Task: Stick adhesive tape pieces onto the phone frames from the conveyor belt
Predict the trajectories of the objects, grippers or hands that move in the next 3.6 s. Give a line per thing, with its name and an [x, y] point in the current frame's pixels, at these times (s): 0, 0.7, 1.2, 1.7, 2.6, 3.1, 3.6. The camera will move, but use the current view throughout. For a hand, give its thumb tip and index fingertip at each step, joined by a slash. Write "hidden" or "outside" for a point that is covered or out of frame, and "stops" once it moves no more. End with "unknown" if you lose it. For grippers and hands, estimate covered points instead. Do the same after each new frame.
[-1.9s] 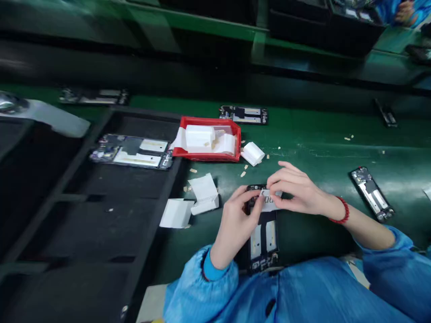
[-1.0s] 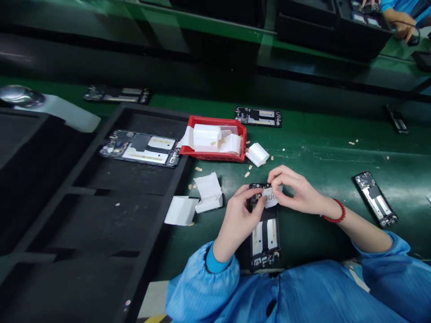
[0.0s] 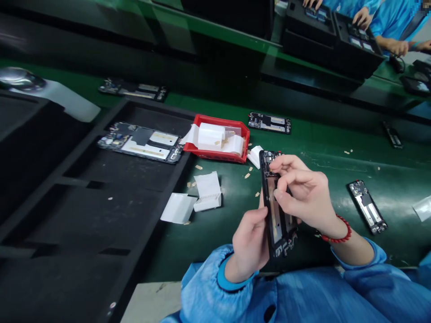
black phone frame: [277, 205] [275, 195] [274, 195] [269, 195] [260, 195] [259, 189] [250, 185]
left hand: [268, 197]/[292, 194] [275, 202]/[282, 176] [271, 202]/[278, 174] [251, 202]/[263, 174] [243, 205]/[249, 181] [236, 204]/[257, 176] [226, 175]/[248, 165]
right hand: [272, 194]/[280, 201] [275, 207]/[284, 215] [274, 208]/[282, 217] [269, 200]/[276, 205] [265, 209]/[252, 213] [271, 206]/[256, 209] [263, 205]/[248, 181]

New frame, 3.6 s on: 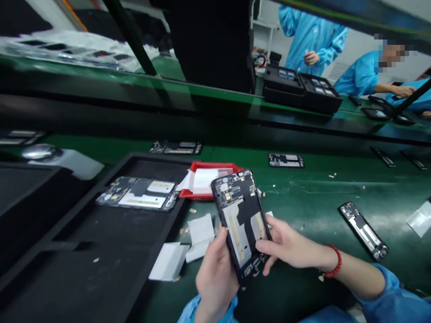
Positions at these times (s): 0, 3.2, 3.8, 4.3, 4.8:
black phone frame: [242, 226] [287, 150] stops
black phone frame: [286, 161] hidden hidden [257, 220] [245, 223]

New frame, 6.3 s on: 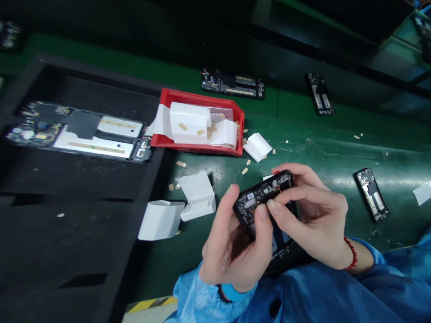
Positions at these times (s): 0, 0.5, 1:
left hand: [258, 201]/[235, 183] [256, 203]/[229, 182] [252, 204]/[224, 181]
right hand: [269, 206]/[270, 213] [278, 209]/[269, 207] [276, 213]/[263, 208]

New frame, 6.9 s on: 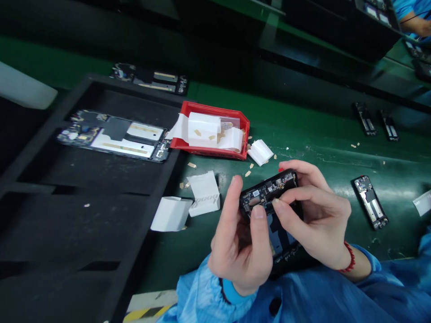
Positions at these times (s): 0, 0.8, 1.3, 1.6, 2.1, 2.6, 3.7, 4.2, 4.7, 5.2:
black phone frame: [276, 220] [273, 218] [274, 212] [228, 227] [264, 209] [263, 202] [271, 211] [270, 211] [269, 211] [262, 211]
white tape backing paper: [299, 179] [299, 179] [299, 179] [299, 179] [289, 206] [279, 204] [283, 209] [284, 207] [285, 203] [273, 219]
left hand: [253, 205]/[236, 179] [259, 196]/[235, 174] [262, 192]/[244, 164] [216, 190]/[207, 178] [277, 197]/[275, 187] [263, 185]/[266, 197] [275, 192]/[280, 194] [278, 191]/[282, 192] [278, 190]/[281, 191] [259, 188]/[231, 152]
right hand: [273, 202]/[276, 212] [280, 205]/[273, 204] [275, 182]/[277, 173] [291, 173]/[286, 160] [289, 204]/[282, 202] [284, 215]/[277, 193] [292, 188]/[290, 194] [299, 188]/[287, 198] [297, 195]/[293, 199] [284, 225]/[296, 231]

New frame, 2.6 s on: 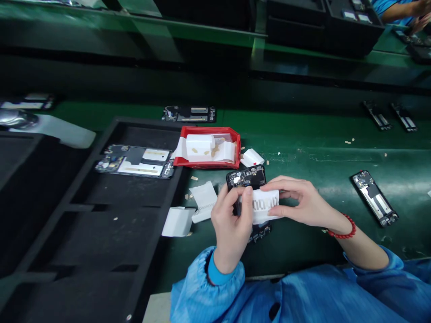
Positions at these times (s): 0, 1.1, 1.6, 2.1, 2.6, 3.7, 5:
black phone frame: [249, 205] [256, 212] [256, 212] [257, 213] [248, 212] [255, 213] [244, 206]
white tape backing paper: [265, 205] [272, 210] [276, 209] [278, 205] [261, 220] [283, 230] [286, 229]
left hand: [247, 189]/[253, 199] [260, 194]/[264, 196] [263, 193]/[267, 194] [264, 193]/[268, 194] [243, 192]/[218, 163] [263, 221]/[253, 168] [240, 210]/[242, 174]
right hand: [267, 214]/[258, 195] [273, 189]/[271, 195] [279, 188]/[270, 198] [278, 195]/[274, 199] [251, 220]/[259, 224] [258, 222]/[273, 226] [249, 223]/[247, 232]

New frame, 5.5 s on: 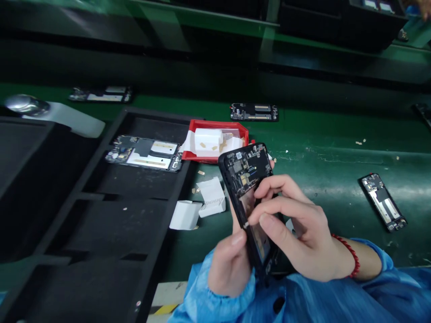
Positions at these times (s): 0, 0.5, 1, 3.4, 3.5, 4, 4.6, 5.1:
black phone frame: [255, 208] [264, 206] [330, 110] hidden hidden [404, 130] stops
black phone frame: [255, 112] [255, 112] [255, 112] [247, 188] [247, 199] [240, 213] [225, 208] [216, 224]
left hand: [243, 220]/[257, 186] [241, 204]/[264, 186] [237, 183]/[240, 164] [232, 184]/[246, 177] [231, 185]/[244, 182] [222, 192]/[236, 182] [224, 196]/[233, 185] [191, 194]/[169, 178]
right hand: [260, 220]/[252, 231] [279, 208]/[270, 189] [337, 101]/[337, 99] [247, 171]/[245, 163] [243, 173]/[243, 166] [225, 179]/[223, 178] [232, 182]/[229, 190] [216, 123]/[220, 137]

